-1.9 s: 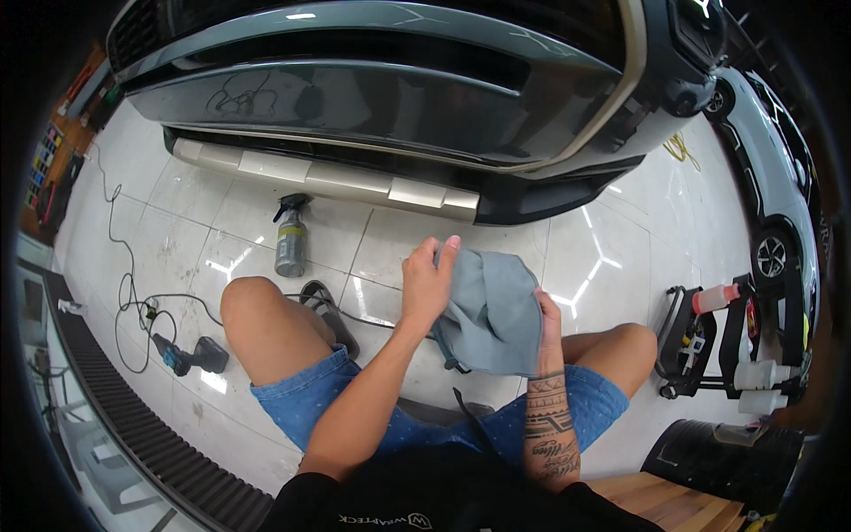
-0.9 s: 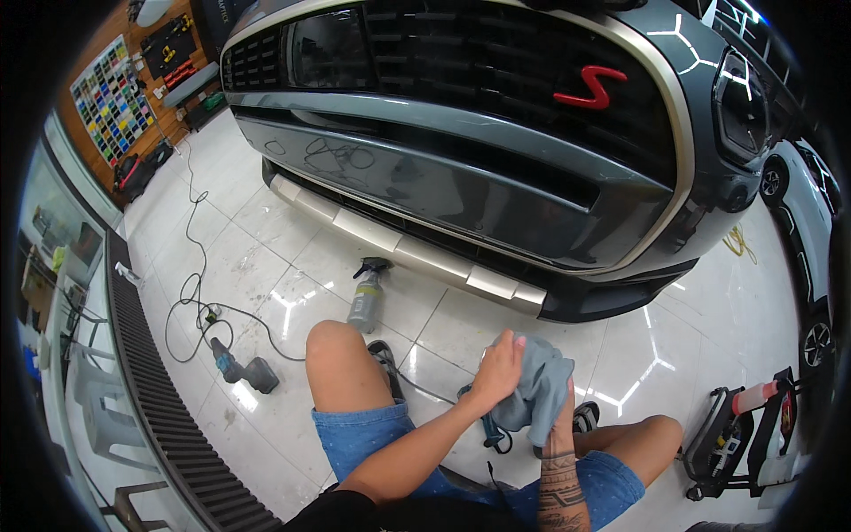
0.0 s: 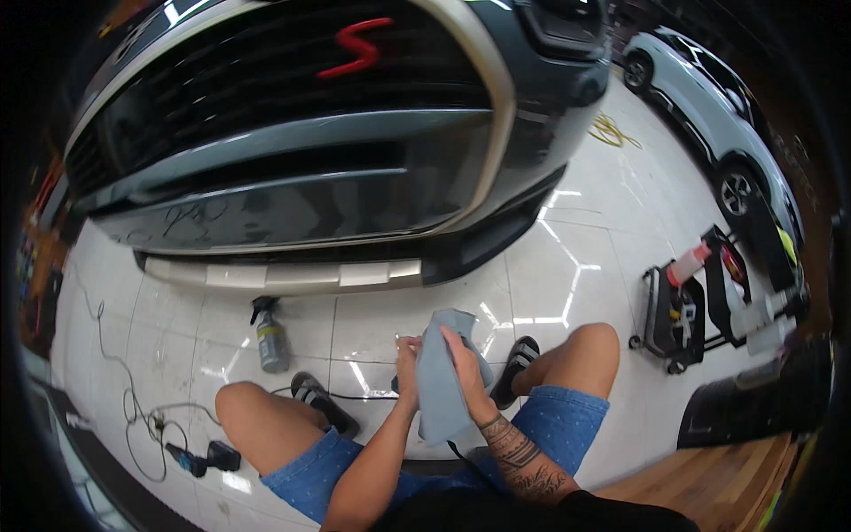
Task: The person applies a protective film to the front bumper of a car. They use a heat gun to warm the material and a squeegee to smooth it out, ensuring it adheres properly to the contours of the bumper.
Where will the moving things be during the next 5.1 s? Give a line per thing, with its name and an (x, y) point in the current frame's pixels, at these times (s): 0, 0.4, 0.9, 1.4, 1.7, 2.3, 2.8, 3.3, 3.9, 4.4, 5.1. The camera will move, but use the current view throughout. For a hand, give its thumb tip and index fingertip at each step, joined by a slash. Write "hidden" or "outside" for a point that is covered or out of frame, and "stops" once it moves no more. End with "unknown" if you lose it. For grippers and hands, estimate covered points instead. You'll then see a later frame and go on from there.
grey microfiber cloth: (444, 375) (414, 375) (427, 410) (553, 315) (643, 409) (606, 391) stops
black squeegee: hidden (486, 346) (392, 340) (366, 316) (295, 252) (281, 251) (278, 256) (315, 275) (422, 62) (480, 63) (501, 78)
teal Makita heat gun: (398, 384) (398, 384) (398, 384) (398, 384) (398, 384) (414, 374) (438, 357) (724, 107) (708, 89) (709, 104) (550, 337)
left hand: (403, 340)/(404, 341) (423, 326)/(431, 323) (389, 326)/(381, 313) (373, 314)/(363, 291) (300, 243)/(304, 217) (276, 260)/(268, 222) (269, 256)/(288, 225) (322, 279)/(319, 274) (414, 79)/(420, 63) (474, 72)/(483, 55) (482, 75)/(489, 65)
right hand: (436, 358)/(436, 326) (491, 340)/(493, 288) (413, 395)/(390, 361) (574, 285)/(560, 281) (665, 368)/(668, 346) (418, 401)/(431, 379) (448, 384)/(442, 387) (797, 221)/(690, 174) (776, 190)/(680, 161) (755, 197)/(668, 170) (597, 383)/(555, 374)

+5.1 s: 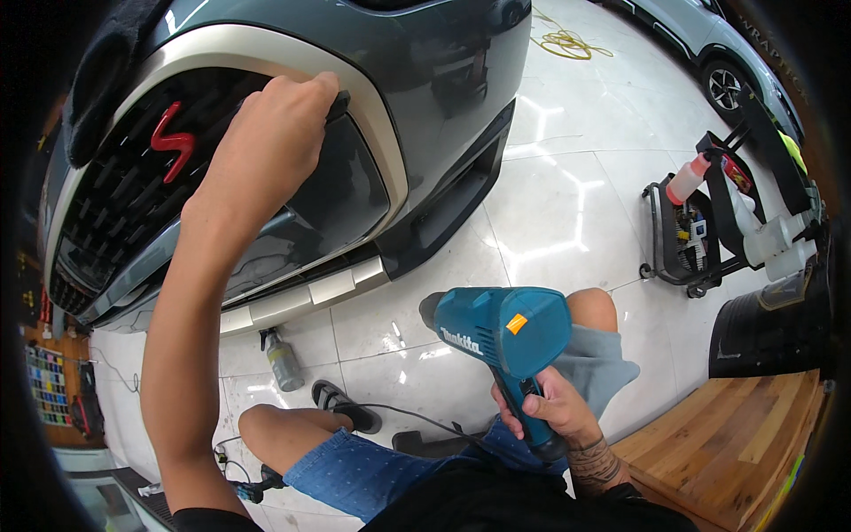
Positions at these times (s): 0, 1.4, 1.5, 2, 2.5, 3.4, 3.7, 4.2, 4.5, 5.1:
black squeegee: (335, 105) (310, 135) (326, 143) (367, 189) (350, 252) (378, 241) (345, 281) outside hidden hidden
teal Makita heat gun: (503, 332) (461, 338) (460, 339) (433, 349) (440, 357) (442, 367) (463, 356) (438, 360) (426, 362) (411, 362)
left hand: (312, 117)/(315, 100) (324, 140)/(319, 111) (334, 147)/(326, 118) (372, 190)/(356, 170) (357, 254)/(350, 252) (382, 239)/(379, 234) (348, 281)/(350, 256) (307, 525)/(327, 525) outside (431, 434)/(431, 420)
right hand: (527, 402)/(499, 381) (473, 393)/(462, 377) (470, 394)/(461, 378) (455, 400)/(452, 383) (461, 402)/(468, 372) (463, 408)/(471, 377) (472, 404)/(477, 373) (446, 400)/(452, 398) (441, 395)/(448, 392) (423, 402)/(430, 387)

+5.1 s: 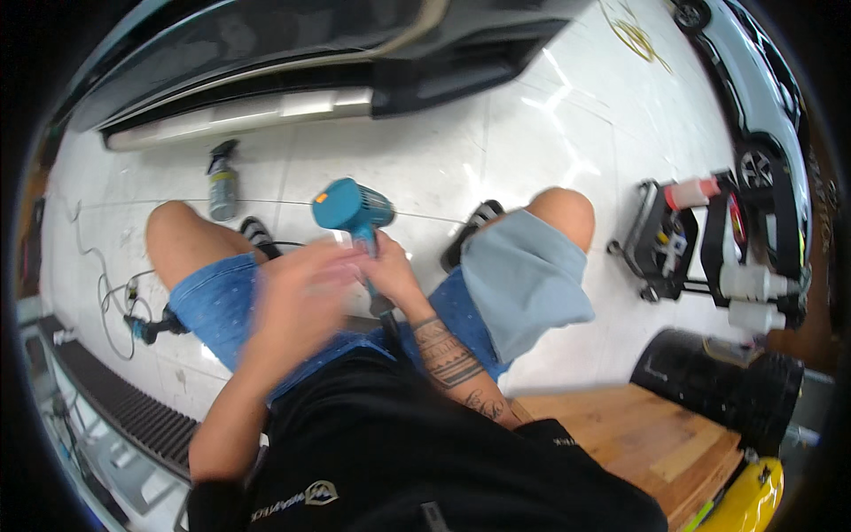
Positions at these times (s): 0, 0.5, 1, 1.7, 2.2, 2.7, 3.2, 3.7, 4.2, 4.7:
grey microfiber cloth: (525, 279) (458, 311) (111, 295) (77, 262) (73, 319) (80, 314) (79, 291) (79, 313) (88, 289) (89, 260)
teal Makita heat gun: (351, 210) (345, 205) (442, 165) (213, 211) (129, 203) (160, 194) (149, 187) (149, 190) (162, 183) (261, 204)
left hand: (352, 266)/(357, 252) (490, 261)/(433, 296) (110, 292)/(117, 286) (75, 257)/(63, 262) (72, 273)/(52, 302) (70, 277)/(53, 295) (73, 262)/(60, 275) (68, 273)/(57, 288) (86, 257)/(70, 258) (83, 224)/(75, 222)
right hand: (350, 252)/(363, 241) (358, 250)/(370, 244) (439, 225)/(442, 208) (251, 240)/(237, 192) (161, 213)/(152, 178) (197, 217)/(189, 172) (182, 202)/(180, 162) (185, 206)/(179, 165) (199, 205)/(194, 162) (298, 226)/(285, 195)

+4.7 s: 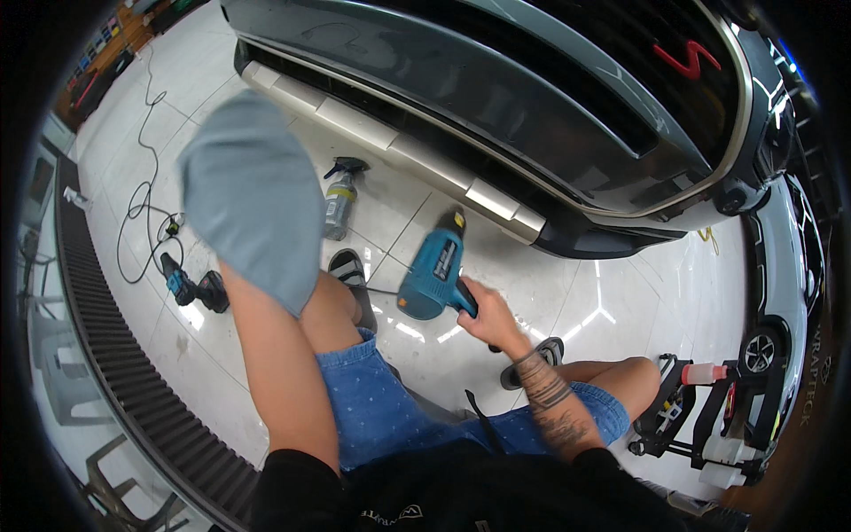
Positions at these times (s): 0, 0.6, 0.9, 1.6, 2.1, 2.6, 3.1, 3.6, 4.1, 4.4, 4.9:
grey microfiber cloth: (255, 197) (412, 214) (453, 270) (416, 198) (397, 179) (394, 178) (399, 181) (410, 191) (420, 202) (428, 206) (460, 215)
teal Makita heat gun: (433, 270) (481, 301) stops
left hand: (270, 144)/(257, 129) (351, 113)/(361, 123) (505, 236)/(483, 229) (386, 87)/(377, 95) (381, 87)/(369, 87) (371, 89)/(370, 85) (385, 93)/(376, 88) (400, 102)/(390, 96) (413, 114)/(406, 107) (423, 119)/(412, 114) (461, 134)/(454, 131)
right hand: (462, 313)/(461, 279) (479, 326)/(490, 316) (478, 280)/(482, 253) (420, 158)/(396, 162) (391, 142)/(372, 146) (387, 143)/(370, 147) (395, 153)/(380, 154) (406, 163)/(391, 162) (422, 177)/(409, 172) (438, 183)/(424, 179) (463, 196)/(448, 190)

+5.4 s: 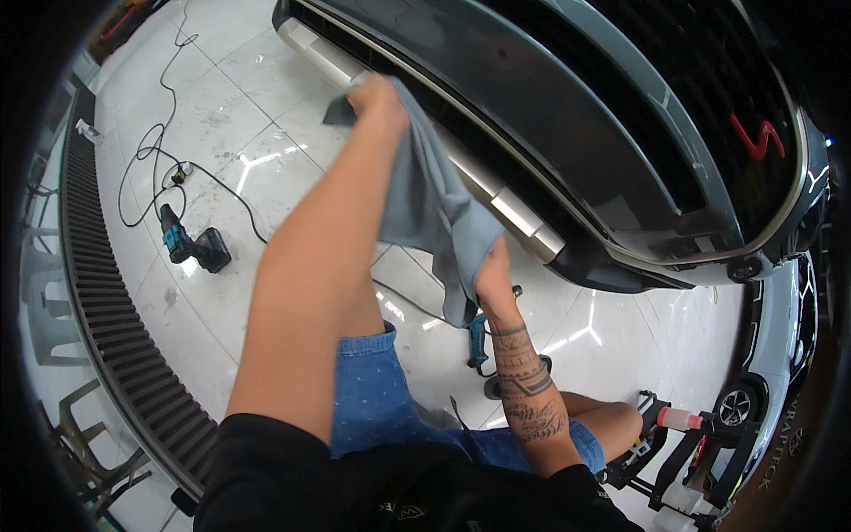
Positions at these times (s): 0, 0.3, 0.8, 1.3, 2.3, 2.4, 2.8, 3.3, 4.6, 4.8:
grey microfiber cloth: (432, 199) (310, 334) (365, 345) (365, 345) (365, 345) (365, 345) (365, 345) (365, 345) (365, 345) (410, 346)
black squeegee: hidden hidden hidden hidden hidden hidden hidden hidden (418, 461) (556, 393)
slim silver utility knife: hidden (461, 283) (461, 283) (461, 283) (476, 244) (478, 238) (254, 461) (274, 433) hidden hidden
left hand: (379, 71)/(384, 78) (134, 140)/(189, 105) (214, 293)/(225, 277) (292, 439)/(304, 440) (305, 449)/(300, 436) (300, 437)/(296, 429) (311, 434)/(306, 430) (316, 429)/(314, 413) (325, 447)/(316, 421) (328, 398)/(344, 392)
right hand: (457, 234)/(467, 210) (404, 394)/(375, 325) (451, 338)/(447, 340) (442, 324)/(441, 321) (453, 261)/(459, 254) (483, 258)/(489, 247) (262, 450)/(263, 440) (274, 420)/(274, 418) (424, 469)/(386, 431) (562, 403)/(576, 353)

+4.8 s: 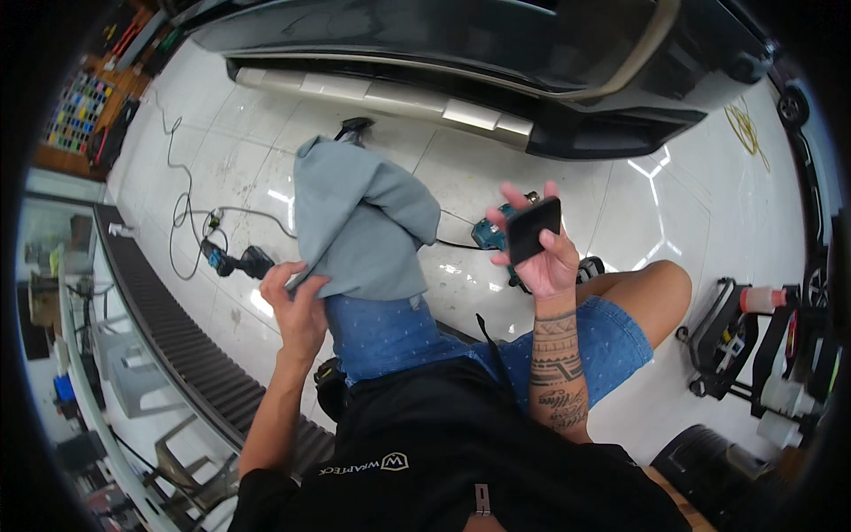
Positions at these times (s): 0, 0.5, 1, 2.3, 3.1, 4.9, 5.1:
grey microfiber cloth: (362, 219) (378, 194) (429, 209) (550, 241) (465, 209) (611, 282) (608, 281)
black squeegee: (533, 229) (484, 293) (592, 72) hidden hidden hidden hidden
left hand: (314, 291)/(315, 273) (491, 170)/(476, 152) (486, 182)/(468, 146) (541, 219)/(552, 189) (486, 152)/(465, 152) (348, 54)/(353, 51) (346, 56)/(351, 53)
right hand: (543, 238)/(537, 178) (437, 286)/(478, 221) (576, 69)/(571, 41) (501, 238)/(498, 215) (467, 182)/(494, 177) (693, 266)/(674, 247) (686, 265)/(669, 240)

